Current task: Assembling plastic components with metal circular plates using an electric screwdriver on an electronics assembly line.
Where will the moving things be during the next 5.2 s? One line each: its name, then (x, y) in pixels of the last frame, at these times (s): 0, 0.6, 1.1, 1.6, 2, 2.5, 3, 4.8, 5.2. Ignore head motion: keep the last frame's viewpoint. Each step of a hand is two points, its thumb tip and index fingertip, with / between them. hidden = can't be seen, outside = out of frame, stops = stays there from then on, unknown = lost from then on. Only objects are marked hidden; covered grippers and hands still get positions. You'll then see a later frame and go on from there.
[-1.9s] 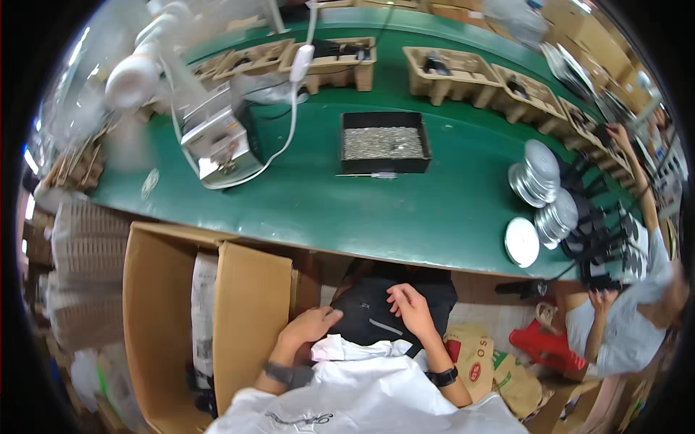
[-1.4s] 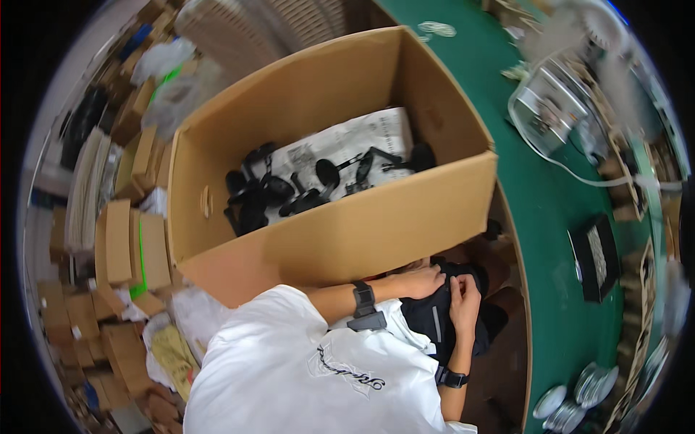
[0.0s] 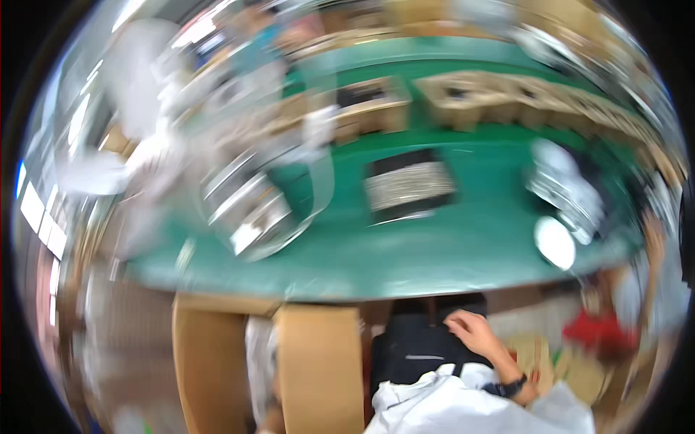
black plastic stand with round base: hidden hidden (472, 321) (457, 321) (505, 292) (478, 258) (492, 265) stops
black plastic stand with round base: hidden (377, 359) (465, 384) (452, 384) (439, 358) (427, 270) (422, 266) (446, 268) (443, 267)
round metal plate with holes: hidden hidden hidden hidden hidden hidden hidden (549, 241) (446, 270)
left hand: (295, 371)/(277, 364) (353, 402)/(387, 361) (443, 379)/(487, 382) (434, 387)/(467, 392) (421, 356)/(451, 362) (414, 248)/(448, 250) (466, 285)/(460, 240) (454, 303)/(433, 238) (452, 304)/(417, 239)
right hand: (448, 323)/(447, 322) (419, 303)/(384, 300) (469, 314)/(453, 327) (461, 320)/(455, 327) (514, 294)/(521, 290) (464, 268)/(488, 245) (512, 266)/(526, 238) (540, 259)/(544, 239) (454, 304)/(445, 273)

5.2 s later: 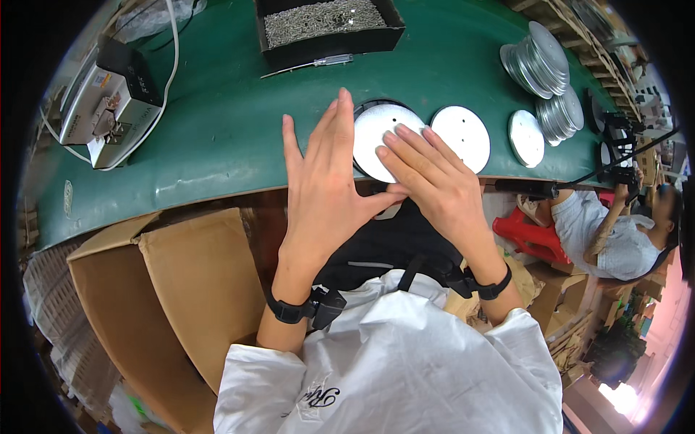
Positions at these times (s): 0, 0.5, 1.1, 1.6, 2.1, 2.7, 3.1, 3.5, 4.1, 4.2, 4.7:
black corded electric screwdriver: (527, 188) (527, 188) (519, 191) (514, 192) (515, 255) (612, 302) (601, 312) (594, 317) (590, 310) (588, 311) (590, 304)
small silver screw: hidden hidden hidden hidden hidden (360, 124) (428, 226) (432, 229) (439, 228) (448, 234) (455, 238)
left hand: (397, 191)/(347, 93) (385, 190)/(353, 116) (387, 186)/(353, 111) (324, 29)/(319, 23) outside (393, 129)/(401, 116) (440, 247)/(446, 239) (440, 243)/(452, 239) (448, 243)/(462, 235) (450, 247)/(464, 242) (455, 254)/(465, 249)
right hand: (399, 190)/(389, 147) (413, 172)/(386, 140) (497, 179)/(507, 147) (521, 195)/(529, 184) (512, 248)/(517, 236) (637, 351)/(644, 317) unknown

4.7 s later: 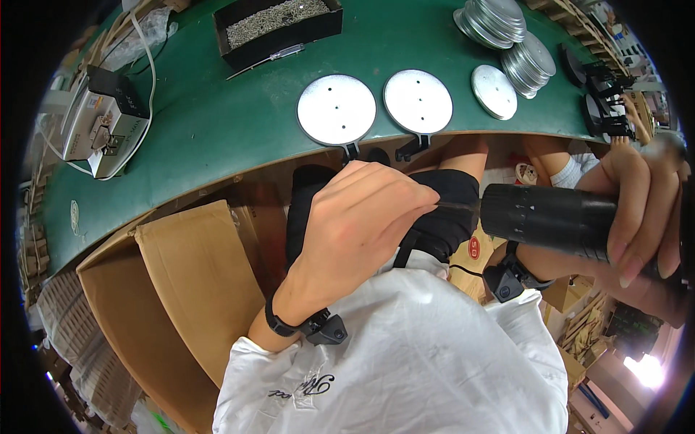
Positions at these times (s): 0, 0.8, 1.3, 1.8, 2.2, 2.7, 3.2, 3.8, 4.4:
black corded electric screwdriver: (576, 222) (504, 34) (516, 45) (616, 192) (580, 188) (556, 188) (580, 144) outside outside
small silver screw: (438, 204) (420, 102) (421, 101) (421, 101) (421, 101) (421, 101) hidden hidden hidden
small silver screw: hidden hidden hidden (278, 7) (370, 141) (386, 173) (391, 174) (337, 109) (339, 108)
left hand: (420, 205)/(425, 196) (278, 24)/(271, 15) (274, 14)/(267, 11) (274, 9)/(266, 8) (363, 147)/(350, 143) (365, 178)/(368, 169) (359, 181)/(362, 169) (360, 153)/(310, 63) (356, 156)/(330, 68)

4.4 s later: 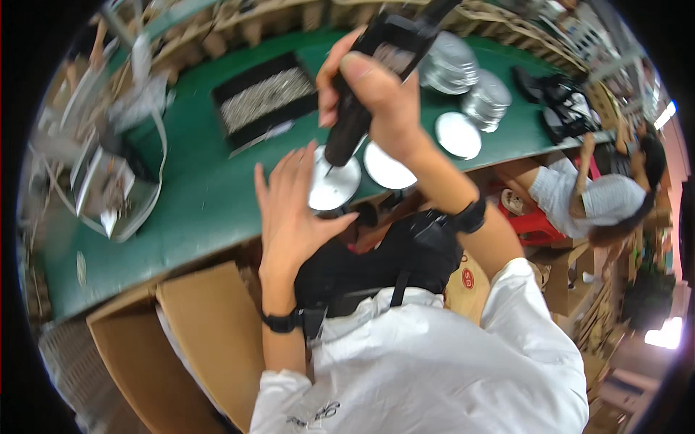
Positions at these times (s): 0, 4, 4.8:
black corded electric screwdriver: (371, 78) (476, 183) (476, 183)
black plastic stand with round base: hidden (163, 419) (367, 168)
black plastic stand with round base: hidden (177, 426) (295, 195)
left hand: (346, 216)/(316, 142) (114, 407)/(100, 393) (321, 148)/(337, 133)
right hand: (354, 54)/(335, 65) (541, 155)/(532, 138) (397, 199)/(379, 182)

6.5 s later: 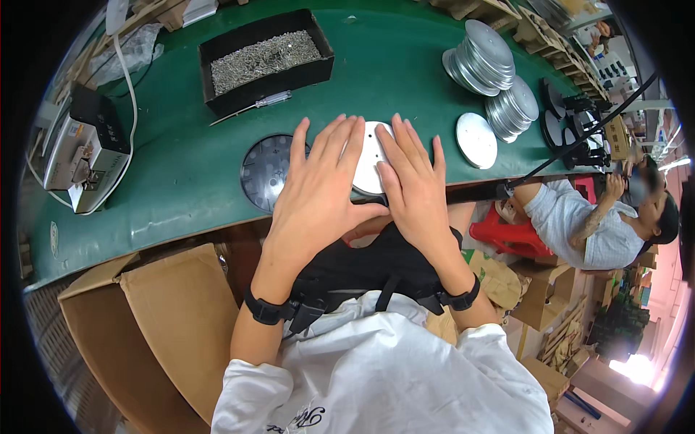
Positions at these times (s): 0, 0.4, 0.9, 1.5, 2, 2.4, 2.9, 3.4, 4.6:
black corded electric screwdriver: (478, 192) (478, 192) (478, 192) (478, 192) (478, 192) (478, 192) (478, 192) (478, 192) (408, 234)
black plastic stand with round base: (371, 164) (371, 163) (379, 163) (386, 165) stops
black plastic stand with round base: (274, 171) (274, 171) (274, 171) (274, 171) (274, 171) (308, 177) (300, 176) stops
round metal plate with holes: (371, 157) (370, 158) (377, 158) (386, 158) stops
round metal plate with holes: (476, 140) (476, 140) (476, 140) (463, 146) (374, 141) (318, 152) (297, 169) stops
left hand: (374, 207)/(363, 120) (374, 206)/(358, 128) (371, 205)/(355, 129) (378, 206)/(372, 121) (312, 222)/(268, 153) (329, 211)/(286, 148) (328, 218)/(281, 158) (332, 224)/(282, 162) (261, 38)/(257, 37)
right hand: (382, 168)/(387, 131) (377, 167)/(392, 131) (378, 173)/(382, 125) (445, 169)/(473, 142) (385, 144)/(392, 115) (327, 177)/(335, 129) (323, 193)/(305, 146) (321, 237)/(317, 174) (406, 258)/(402, 210)

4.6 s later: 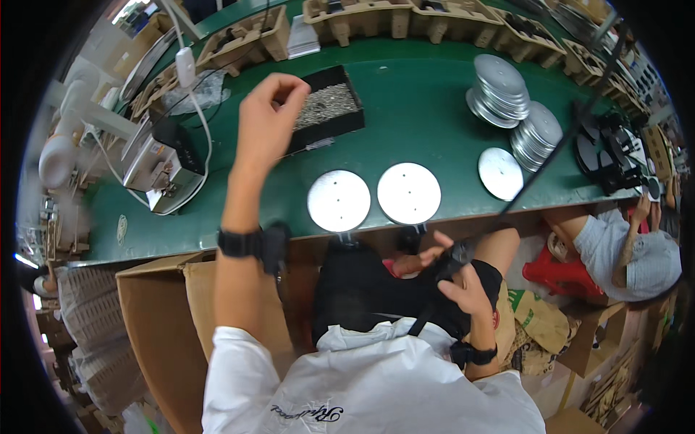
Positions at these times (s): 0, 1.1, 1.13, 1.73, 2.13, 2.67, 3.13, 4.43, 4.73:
black corded electric screwdriver: (443, 267) (480, 311) (475, 312) (468, 94) (544, 299) (526, 274) (516, 276) (459, 157) (495, 217)
black plastic stand with round base: (339, 205) (339, 205) (339, 205) (339, 205) (339, 205) (339, 205) (339, 205) (340, 207) (409, 200)
round metal plate with holes: (339, 201) (339, 201) (339, 201) (339, 201) (339, 201) (339, 201) (339, 201) (339, 201) (410, 194)
small silver screw: (307, 87) (422, 303) (424, 305) (413, 190) (411, 198) (411, 198) (411, 198) hidden hidden
small silver screw: hidden hidden hidden hidden (299, 96) (393, 293) (398, 311) (343, 200) hidden
left hand: (304, 95)/(302, 93) (397, 300)/(396, 290) (399, 305)/(399, 293) (322, 112)/(319, 109) (289, 102)/(284, 102) (383, 289)/(385, 284) (389, 312)/(391, 303) (368, 239)/(330, 168) (405, 240)/(417, 165)
right hand: (435, 287)/(437, 244) (581, 403)/(585, 331) (574, 408)/(576, 337) (418, 86)/(421, 96) (577, 312)/(553, 276) (574, 302)/(535, 272) (563, 304)/(514, 272) (485, 122)/(460, 124) (492, 204)/(500, 210)

